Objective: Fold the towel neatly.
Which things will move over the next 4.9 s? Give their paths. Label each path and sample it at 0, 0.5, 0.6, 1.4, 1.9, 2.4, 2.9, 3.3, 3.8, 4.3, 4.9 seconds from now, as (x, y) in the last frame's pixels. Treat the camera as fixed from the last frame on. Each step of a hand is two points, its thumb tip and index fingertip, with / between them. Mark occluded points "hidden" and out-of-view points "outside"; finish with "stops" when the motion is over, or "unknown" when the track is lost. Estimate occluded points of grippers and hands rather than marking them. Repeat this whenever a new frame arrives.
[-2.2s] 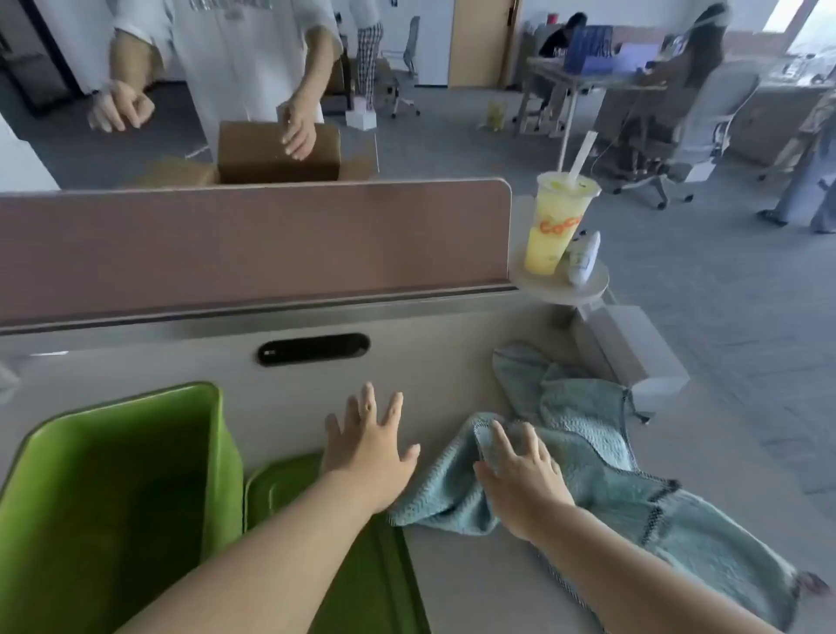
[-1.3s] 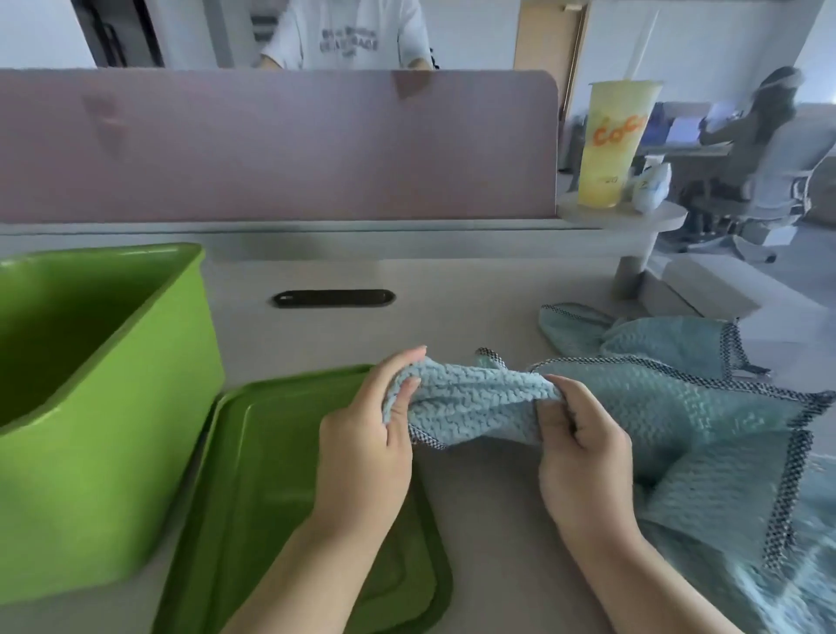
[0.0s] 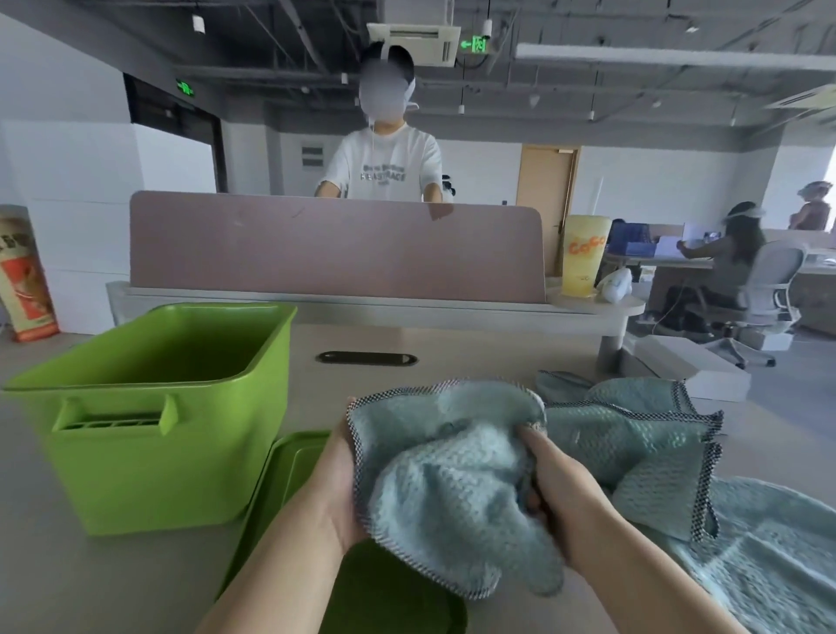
teal towel with checkered trim: (453, 484) (453, 453) (464, 462) (447, 463) (448, 338) (434, 325) (460, 341) (444, 313) (455, 317) (437, 353) (461, 359)
left hand: (386, 405)/(422, 428) (323, 333)/(399, 361) (380, 389)/(404, 387) (345, 381)/(348, 374) (347, 248)/(351, 223) (329, 278)/(333, 251) (353, 302)/(386, 283) (346, 248)/(350, 229) (347, 254)/(358, 254) (383, 254)/(375, 245) (456, 304)/(452, 286)
right hand: (514, 426)/(524, 478) (534, 399)/(496, 414) (533, 395)/(497, 399) (543, 426)/(524, 405) (539, 316)/(520, 304) (533, 316)/(525, 303) (568, 294)/(545, 275) (548, 289)/(539, 268) (568, 280)/(555, 288) (544, 362)/(543, 372) (465, 273)/(459, 272)

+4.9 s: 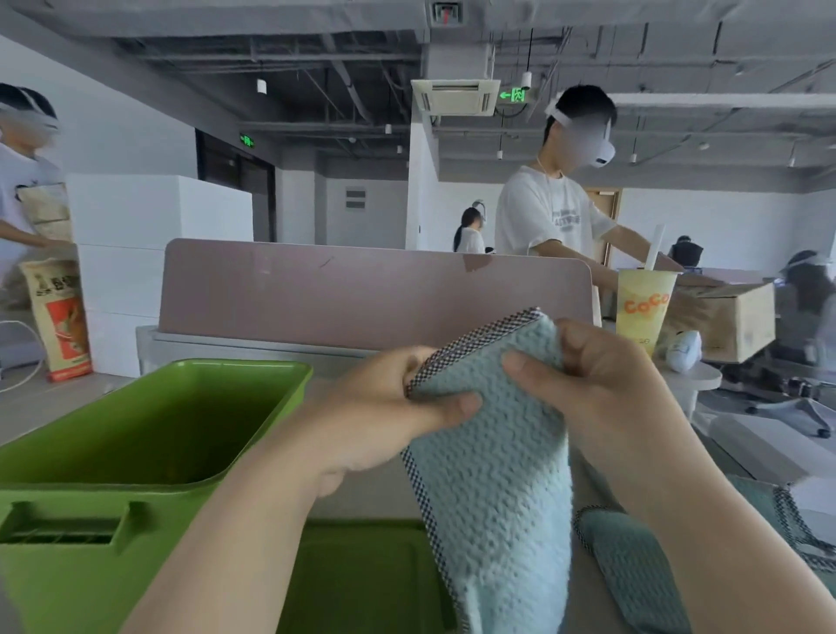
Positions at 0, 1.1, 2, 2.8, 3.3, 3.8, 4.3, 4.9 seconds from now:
teal towel with checkered trim: (496, 477) (481, 477) (492, 480) (486, 483) (467, 517) (428, 517) (423, 494) (391, 449)
left hand: (491, 400)/(486, 371) (493, 345)/(503, 337) (481, 336)/(487, 343) (458, 341)/(455, 353) (504, 374)/(500, 374) (478, 341)/(469, 350) (443, 308)/(438, 317) (382, 263)/(375, 267)
right hand: (504, 359)/(496, 356) (546, 344)/(530, 339) (559, 331)/(559, 333) (556, 333)/(566, 309) (491, 362)/(497, 341) (469, 380)/(455, 397) (450, 416)/(456, 436) (476, 499)/(490, 507)

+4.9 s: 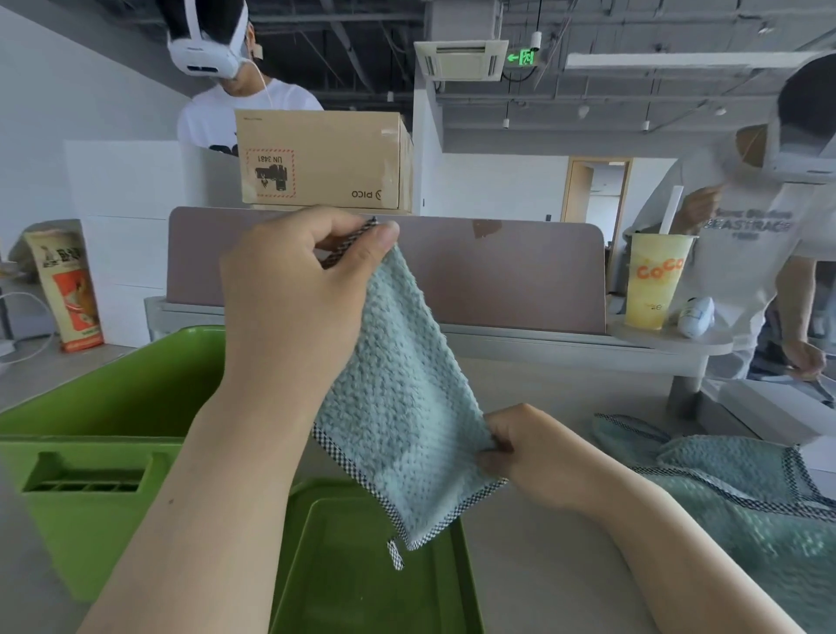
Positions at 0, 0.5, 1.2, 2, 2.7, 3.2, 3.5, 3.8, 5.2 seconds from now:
teal towel with checkered trim: (405, 405) (434, 425) (517, 419) (481, 374) (491, 381) (494, 376) (501, 372) (536, 378) (520, 377)
left hand: (397, 212)/(388, 219) (453, 250)/(447, 261) (492, 302)/(501, 284) (444, 262)/(446, 264) (454, 302)/(448, 271) (456, 305)/(444, 294) (458, 295)/(443, 291) (468, 280)/(469, 288) (495, 304)/(493, 251)
right hand: (487, 457)/(502, 464) (443, 398)/(428, 389) (558, 313)/(542, 309) (583, 314)/(555, 286) (571, 319)/(568, 286) (577, 314)/(572, 295) (588, 297)/(577, 294) (591, 298)/(567, 308) (567, 308)/(528, 314)

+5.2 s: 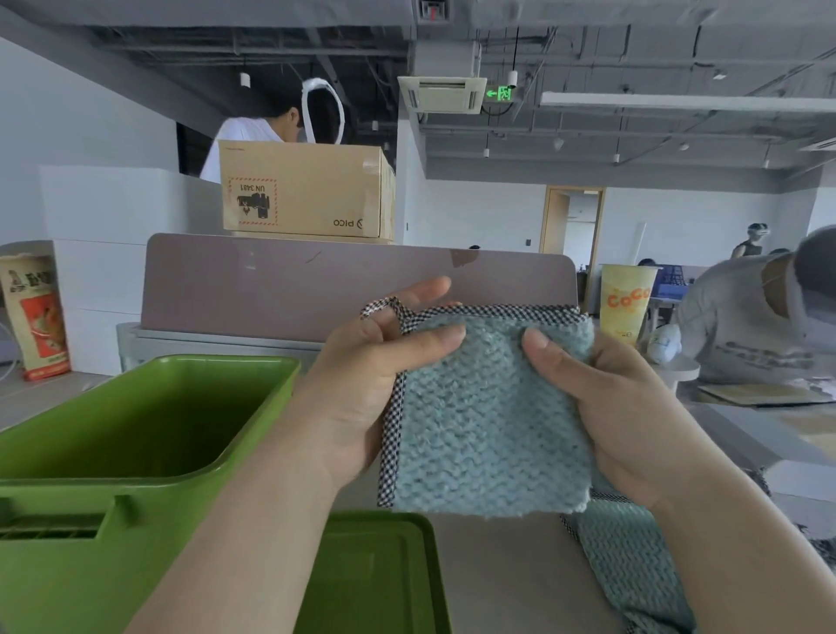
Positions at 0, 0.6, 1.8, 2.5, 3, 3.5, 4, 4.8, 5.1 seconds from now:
teal towel with checkered trim: (490, 412) (480, 419) (450, 522) (463, 459) (426, 447) (426, 475) (423, 502) (363, 528) (365, 579)
left hand: (464, 342)/(464, 290) (485, 381)/(463, 351) (478, 380)/(465, 381) (426, 381)/(429, 360) (431, 352)/(419, 361) (454, 345)/(426, 376) (460, 364)/(442, 378) (311, 504)/(296, 477) (321, 563)/(334, 531)
right hand: (533, 345)/(497, 350) (543, 320)/(526, 361) (433, 388)/(454, 397) (489, 366)/(480, 376) (443, 402)/(440, 400) (446, 395)/(461, 429) (431, 400)/(459, 443) (399, 521)/(389, 526) (400, 578)/(403, 549)

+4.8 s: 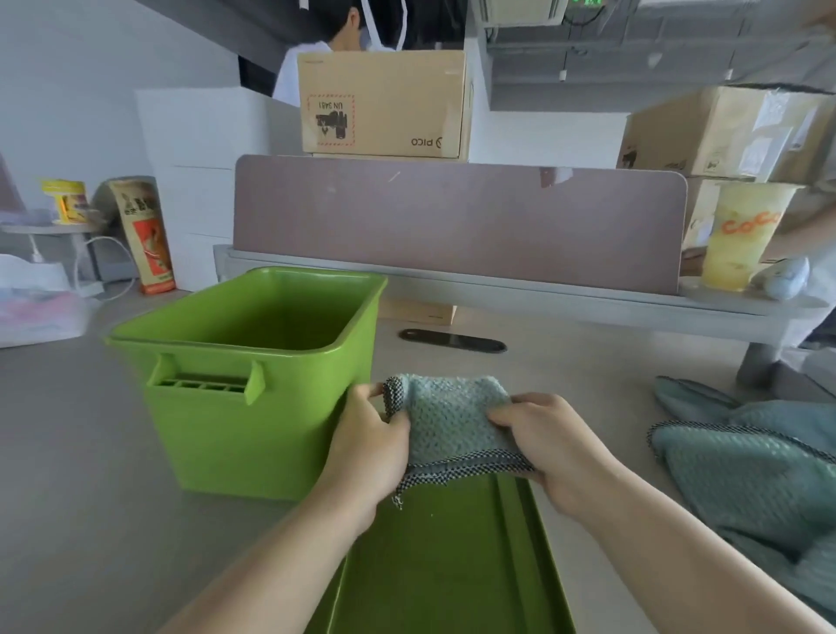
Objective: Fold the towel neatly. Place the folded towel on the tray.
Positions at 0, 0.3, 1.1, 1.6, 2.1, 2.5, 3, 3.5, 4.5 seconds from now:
teal towel with checkered trim: (452, 427) (451, 473) (443, 493) (505, 426) stops
teal towel with checkered trim: (751, 497) (751, 497) (751, 497) (751, 497) (766, 485) (767, 449) (625, 392) (597, 387) (595, 376)
left hand: (409, 397)/(393, 375) (417, 450)/(427, 427) (425, 470)/(416, 426) (652, 480)/(657, 462) outside (780, 393)/(787, 406) (664, 259)/(671, 261) (572, 273)/(619, 288) (563, 282)/(546, 268)
right hand: (491, 422)/(479, 426) (489, 471)/(489, 450) (454, 469)/(473, 427) (723, 518)/(719, 507) outside outside (766, 275)/(759, 285) (668, 300)/(647, 306) (764, 270)/(711, 296)

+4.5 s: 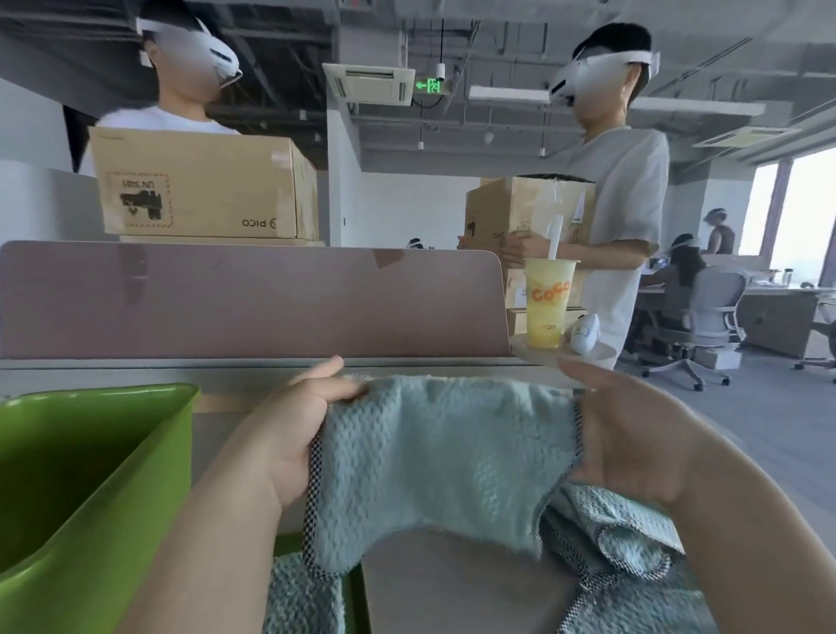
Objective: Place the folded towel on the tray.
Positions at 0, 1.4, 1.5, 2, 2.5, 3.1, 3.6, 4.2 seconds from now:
teal towel with checkered trim: (441, 460) (463, 413) (459, 408) (452, 385) (444, 465) (503, 484) (449, 465) (437, 501)
left hand: (374, 390)/(367, 367) (345, 348)/(349, 329) (338, 341)/(343, 337) (305, 318)/(310, 321) (388, 343)/(378, 336) (448, 401)/(450, 382) (425, 367)/(424, 345) (422, 353)/(430, 359)
right hand: (539, 363)/(504, 392) (584, 368)/(570, 363) (586, 364)/(573, 362) (600, 355)/(596, 351) (566, 462)/(575, 467) (492, 376)/(486, 390) (508, 349)/(522, 372) (456, 392)/(453, 416)

